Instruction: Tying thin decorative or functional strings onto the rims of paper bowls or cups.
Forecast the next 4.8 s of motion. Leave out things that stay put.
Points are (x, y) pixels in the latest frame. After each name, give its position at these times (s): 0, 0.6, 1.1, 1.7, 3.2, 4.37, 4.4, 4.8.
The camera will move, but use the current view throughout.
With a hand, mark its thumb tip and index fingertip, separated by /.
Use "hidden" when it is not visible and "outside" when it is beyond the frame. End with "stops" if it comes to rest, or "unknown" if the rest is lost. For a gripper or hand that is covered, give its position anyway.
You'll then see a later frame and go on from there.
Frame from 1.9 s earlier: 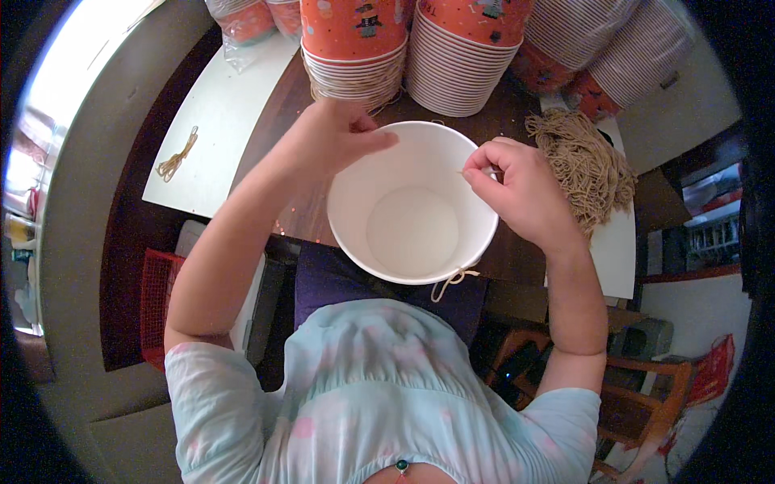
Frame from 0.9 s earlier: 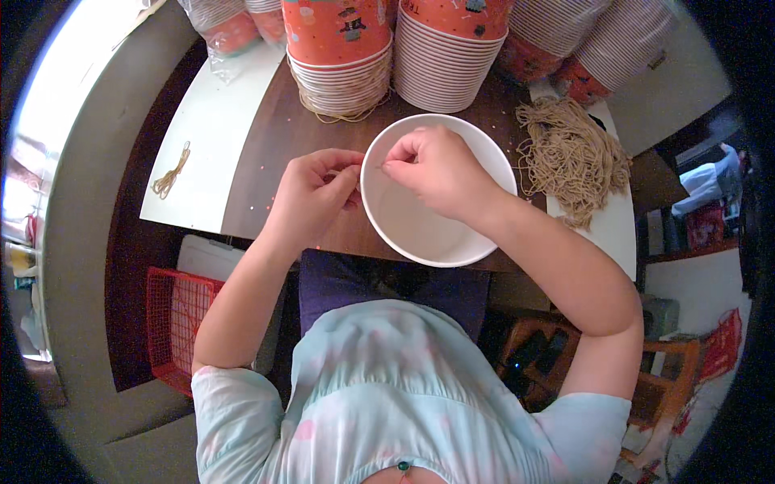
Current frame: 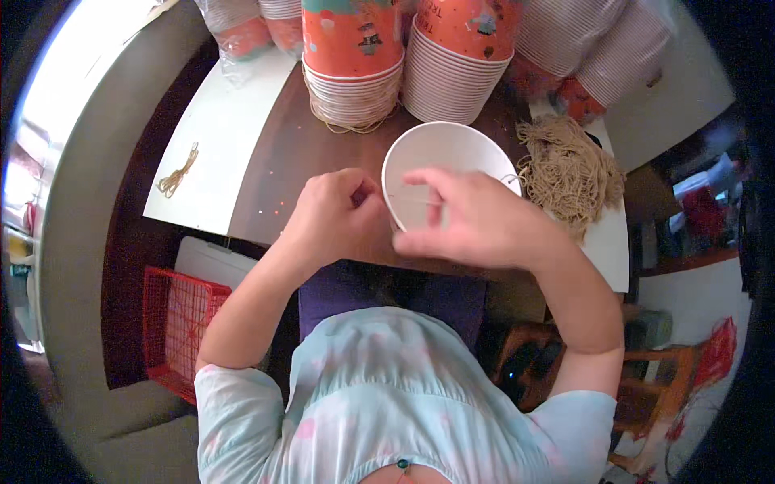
orange printed paper bucket: (448, 184) (433, 173) (442, 179) (420, 173) (368, 163) (390, 159) (391, 158) (390, 150)
piece of tan twine: (394, 197) (414, 220) (402, 218) (396, 239) (375, 230) (385, 212) (384, 213) (362, 204)
left hand: (373, 200)/(369, 197) (396, 201)/(409, 204) (390, 228)/(395, 220) (389, 247)/(383, 241) (368, 246)/(368, 236) (378, 228)/(375, 230) (378, 228)/(375, 231) (336, 223)/(339, 232)
right hand: (410, 241)/(414, 184) (437, 226)/(440, 211) (436, 226)/(440, 214) (415, 254)/(417, 244) (391, 223)/(377, 224) (393, 236)/(402, 219) (389, 237)/(397, 223) (387, 229)/(394, 211)

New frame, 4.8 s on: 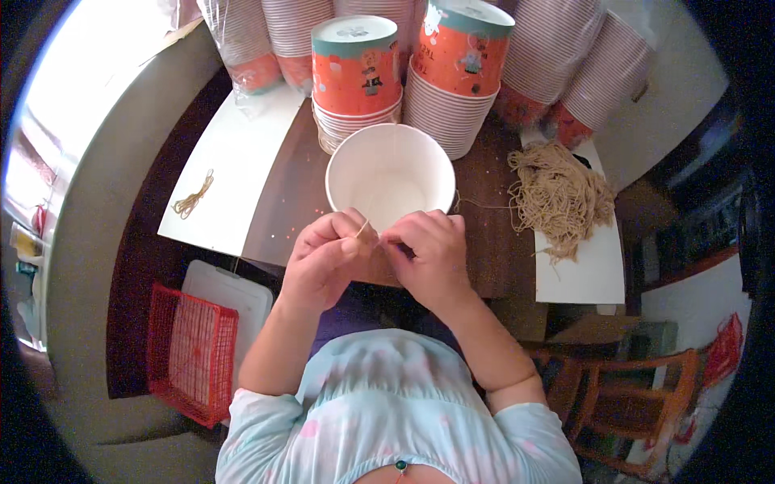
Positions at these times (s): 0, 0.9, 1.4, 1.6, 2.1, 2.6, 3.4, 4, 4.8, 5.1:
orange printed paper bucket: (390, 181) (304, 28) (365, 65) (357, 64) stops
orange printed paper bucket: (460, 50) (460, 50) (460, 50) (460, 50) (459, 35) outside (431, 217) (471, 181) (459, 198) (452, 212)
left hand: (344, 242)/(346, 250) (286, 69)/(229, 29) (354, 93)/(304, 52) (355, 93)/(305, 51) (469, 97)/(411, 50) (456, 92)/(407, 56) (400, 155)/(415, 144) (407, 167)/(405, 125) (391, 199)/(386, 177) (380, 173)/(380, 153)
right hand: (388, 251)/(394, 234) (407, 73)/(389, 5) (396, 97)/(394, 76) (456, 48)/(469, 29) (465, 23)/(481, 7) (621, 23)/(618, 25) (483, 218)/(460, 210) (534, 210)/(539, 162) (529, 217)/(529, 176) (526, 207)/(510, 185)

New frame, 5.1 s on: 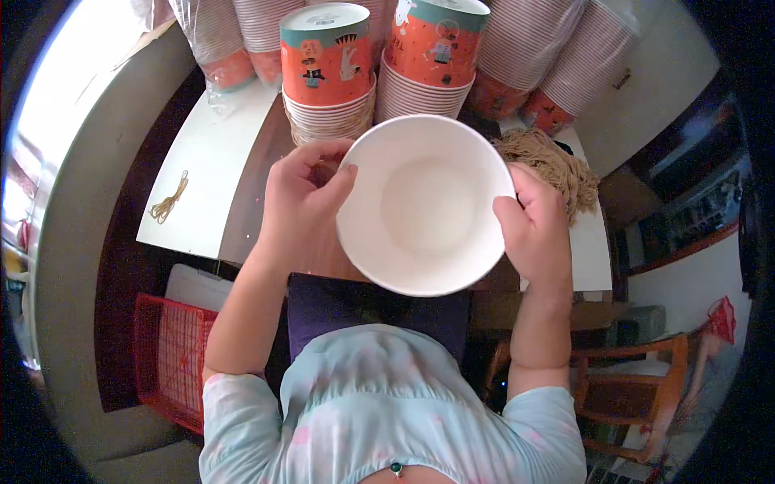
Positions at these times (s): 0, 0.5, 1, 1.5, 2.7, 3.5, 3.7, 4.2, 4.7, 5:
orange printed paper bucket: (425, 204) (429, 213) (430, 217) (418, 225) (348, 214) (367, 227) stops
piece of tan twine: hidden hidden hidden hidden (420, 185) (474, 143) (459, 161) (448, 239) (441, 231) (440, 231)
left hand: (350, 167)/(350, 147) (358, 162)/(368, 144) (360, 163)/(367, 153) (364, 168)/(357, 166) (291, 189)/(289, 188) (448, 185)/(439, 196) (408, 189)/(402, 209) (433, 189)/(424, 210) (418, 185)/(423, 208) (424, 188)/(424, 209)
right hand: (504, 197)/(487, 174) (510, 194)/(491, 182) (514, 202)/(494, 176) (496, 209)/(478, 186) (408, 171)/(419, 166) (509, 106)/(508, 119) (520, 134)/(520, 144) (442, 205)/(419, 144) (437, 198)/(435, 193) (441, 201)/(443, 193)

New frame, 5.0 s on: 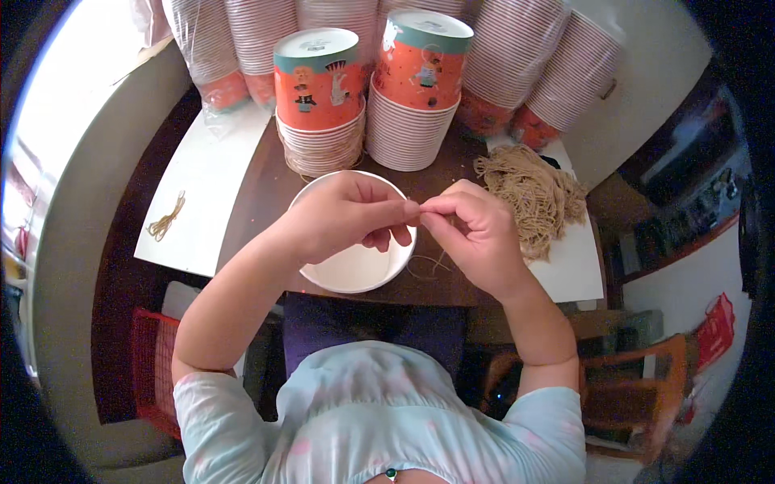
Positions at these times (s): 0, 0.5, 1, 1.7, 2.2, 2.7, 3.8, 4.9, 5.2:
orange printed paper bucket: (354, 246) (354, 246) (354, 246) (353, 236) (367, 239) (368, 240) (361, 215) (384, 210) (381, 206)
piece of tan twine: (426, 248) (418, 251) (428, 255) (417, 267) (361, 240) (316, 218) (323, 225) (333, 259) (347, 263)
left hand: (409, 207)/(410, 228) (401, 226)/(398, 225) (387, 203)/(387, 193) (290, 214)/(300, 212) (296, 220)/(310, 219) (299, 219)/(311, 218) (288, 230)/(296, 229) (290, 260)/(294, 257) (325, 276)/(329, 274)
right hand: (425, 219)/(427, 212) (419, 225)/(424, 214) (410, 195)/(410, 190) (328, 220)/(335, 221) (324, 215)/(330, 221) (321, 216)/(327, 220) (354, 272)/(353, 221) (382, 267)/(391, 261) (379, 264)/(391, 258)

